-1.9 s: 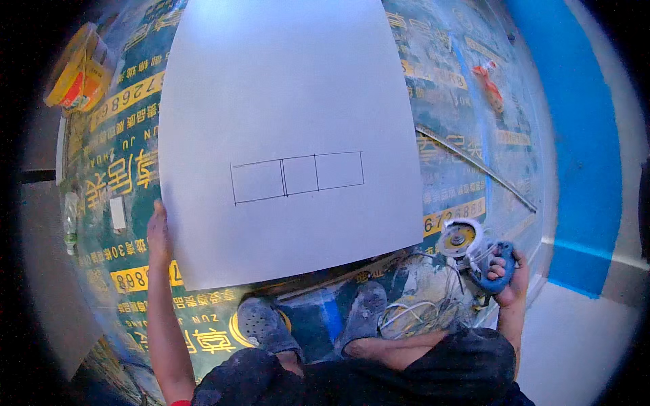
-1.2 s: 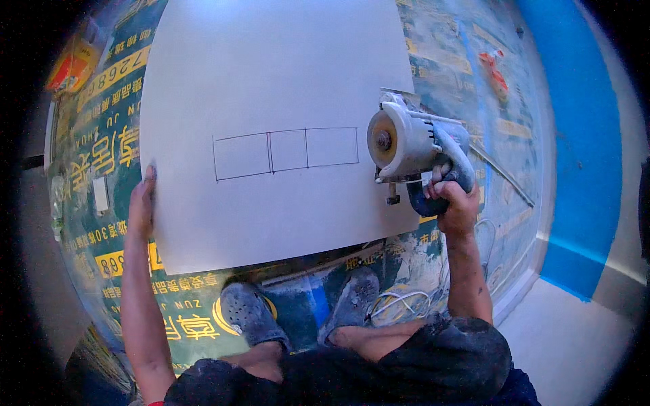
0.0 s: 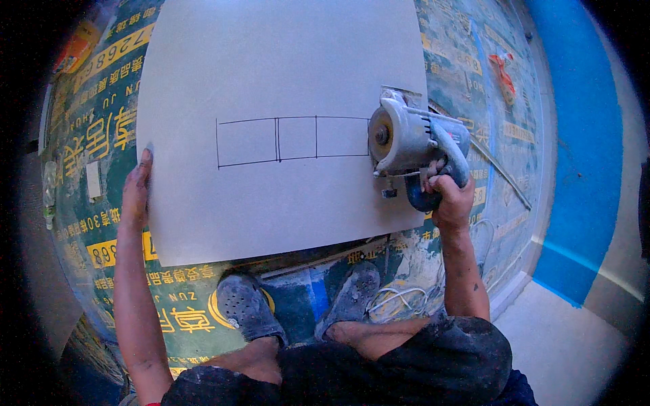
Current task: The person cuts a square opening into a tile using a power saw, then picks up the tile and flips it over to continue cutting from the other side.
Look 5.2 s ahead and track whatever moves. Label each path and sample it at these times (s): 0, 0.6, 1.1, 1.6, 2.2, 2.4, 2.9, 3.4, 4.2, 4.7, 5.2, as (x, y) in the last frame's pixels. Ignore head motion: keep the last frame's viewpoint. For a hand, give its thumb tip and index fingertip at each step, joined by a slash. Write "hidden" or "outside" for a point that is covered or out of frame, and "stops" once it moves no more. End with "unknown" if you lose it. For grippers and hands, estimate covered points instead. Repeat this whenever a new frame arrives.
handheld power tile saw with blue handle: (416, 145) (415, 144) (414, 141) (414, 142) (414, 149) (414, 150) (413, 146) (412, 145) (412, 145) (432, 145) (389, 196)
left hand: (147, 151)/(160, 159) (146, 150)/(160, 159) (146, 152)/(159, 159) (145, 151)/(155, 157) (144, 151)/(161, 158) (146, 151)/(161, 159) (145, 151)/(159, 161) (145, 151)/(159, 158) (146, 149)/(160, 158) (149, 150)/(166, 156) (162, 153)/(169, 165)
right hand: (436, 178)/(436, 169) (434, 175)/(436, 169) (435, 171)/(435, 164) (435, 171)/(436, 165) (439, 178)/(434, 170) (438, 177)/(434, 170) (438, 172)/(435, 163) (438, 168)/(433, 161) (438, 169)/(434, 164) (466, 176)/(461, 161) (427, 230)/(423, 209)

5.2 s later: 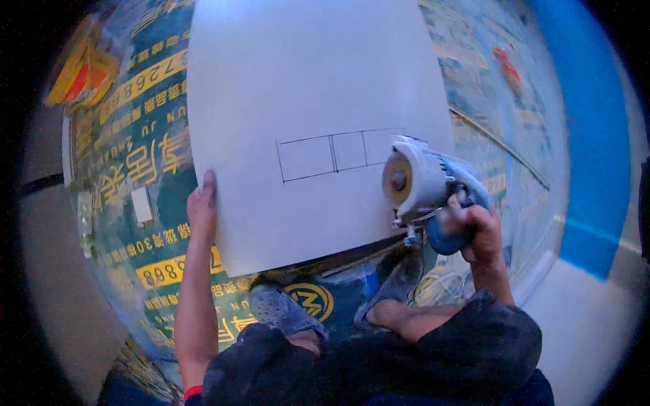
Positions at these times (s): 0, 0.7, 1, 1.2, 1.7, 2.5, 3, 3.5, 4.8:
handheld power tile saw with blue handle: (431, 189) (388, 158) (377, 147) (376, 147) (374, 149) (374, 149) (374, 146) (373, 146) (373, 152)
left hand: (213, 172)/(217, 183) (211, 174)/(218, 189) (208, 171)/(214, 194) stops
right hand: (464, 213)/(458, 196) (420, 192)/(417, 172) (410, 181)/(407, 160) (406, 182)/(405, 165) (404, 183)/(402, 166) (405, 180)/(404, 165) (406, 174)/(401, 160) stops

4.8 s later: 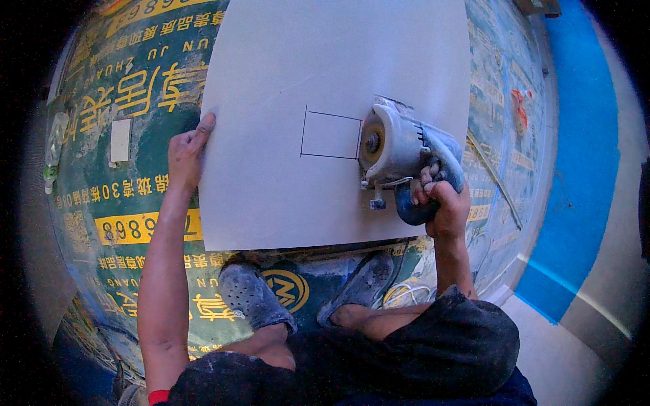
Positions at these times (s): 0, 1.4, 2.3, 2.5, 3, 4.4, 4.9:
handheld power tile saw with blue handle: (406, 155) (465, 169) (508, 196) (514, 201) (486, 191) (475, 219) (457, 185)
left hand: (211, 118)/(209, 150) (172, 167)/(168, 173) (263, 54)/(264, 44) (382, 143)/(373, 134) (434, 191)/(421, 212) (432, 222)/(425, 229) (411, 186)/(394, 200)
right hand: (433, 186)/(432, 174) (502, 199)/(497, 197) (543, 216)/(535, 210) (547, 224)/(537, 216) (491, 224)/(491, 218) (491, 258)/(492, 251) (477, 214)/(477, 209)

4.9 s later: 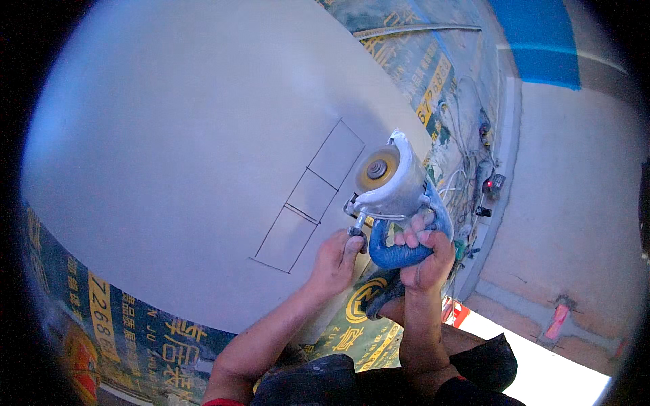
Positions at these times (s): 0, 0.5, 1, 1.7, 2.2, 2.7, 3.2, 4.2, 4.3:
left hand: (360, 241)/(359, 249) (357, 238)/(357, 249) (358, 239)/(357, 250) (354, 240)/(357, 251) (355, 233)/(357, 248) (361, 222)/(362, 241) (361, 220)/(363, 240) (358, 226)/(361, 245) (358, 226)/(361, 245)
right hand: (425, 237)/(425, 216) (418, 235)/(420, 213) (420, 237)/(420, 218) (418, 236)/(417, 219) (419, 228)/(417, 214) (422, 214)/(422, 204) (423, 211)/(421, 201) (419, 215)/(419, 207) (419, 216)/(418, 208)

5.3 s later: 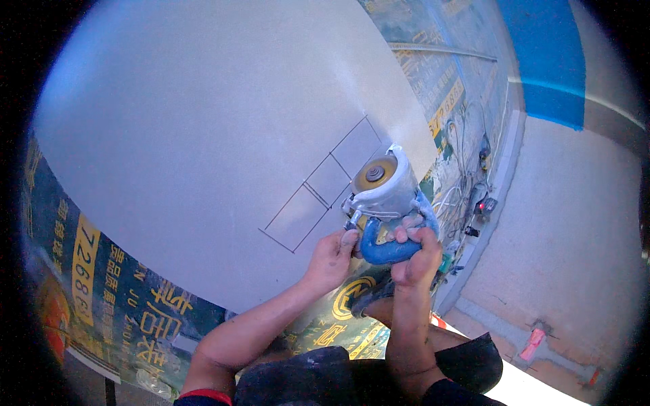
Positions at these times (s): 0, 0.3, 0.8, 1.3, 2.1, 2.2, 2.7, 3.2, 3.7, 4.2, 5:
handheld power tile saw with blue handle: (389, 200) (385, 203) (382, 207) (378, 210) (372, 217) (371, 217) (370, 219) (385, 196) (393, 187) (393, 186) (395, 181)
left hand: (355, 231)/(355, 250) (352, 235)/(352, 253) (348, 239)/(350, 254) (343, 244)/(346, 259) (338, 251)/(341, 264) (338, 252)/(341, 265) (334, 253)/(338, 267) (352, 228)/(355, 243) (361, 215)/(359, 235) (362, 214)/(360, 235) (361, 222)/(364, 238)
right hand: (415, 231)/(414, 220) (412, 235)/(413, 225) (406, 241)/(409, 227) (404, 244)/(405, 231) (396, 253)/(399, 240) (394, 254)/(398, 241) (394, 254)/(396, 241) (410, 225)/(411, 214) (418, 212)/(418, 202) (418, 212)/(419, 204) (426, 217)/(426, 201)

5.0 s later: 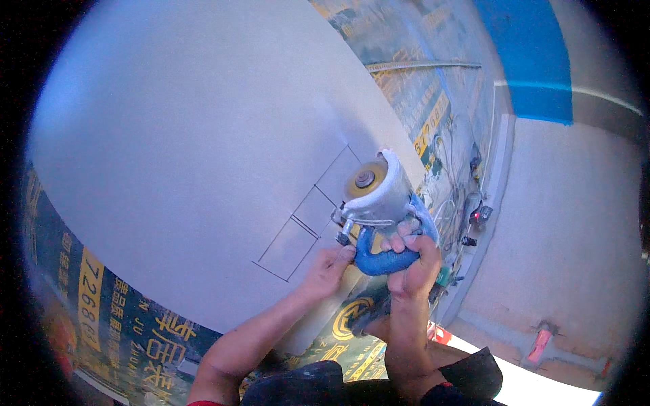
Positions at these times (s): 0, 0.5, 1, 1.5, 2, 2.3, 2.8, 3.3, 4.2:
handheld power tile saw with blue handle: (381, 206) (369, 194) stops
left hand: (350, 248)/(355, 262) (339, 236)/(347, 253) (340, 239)/(347, 253) (335, 235)/(345, 252) (342, 227)/(353, 250) stops
right hand: (412, 240)/(411, 224) (401, 229)/(401, 214) (400, 225)/(401, 215) (398, 223)/(398, 213) (402, 216)/(403, 209) (404, 212)/(404, 204) stops

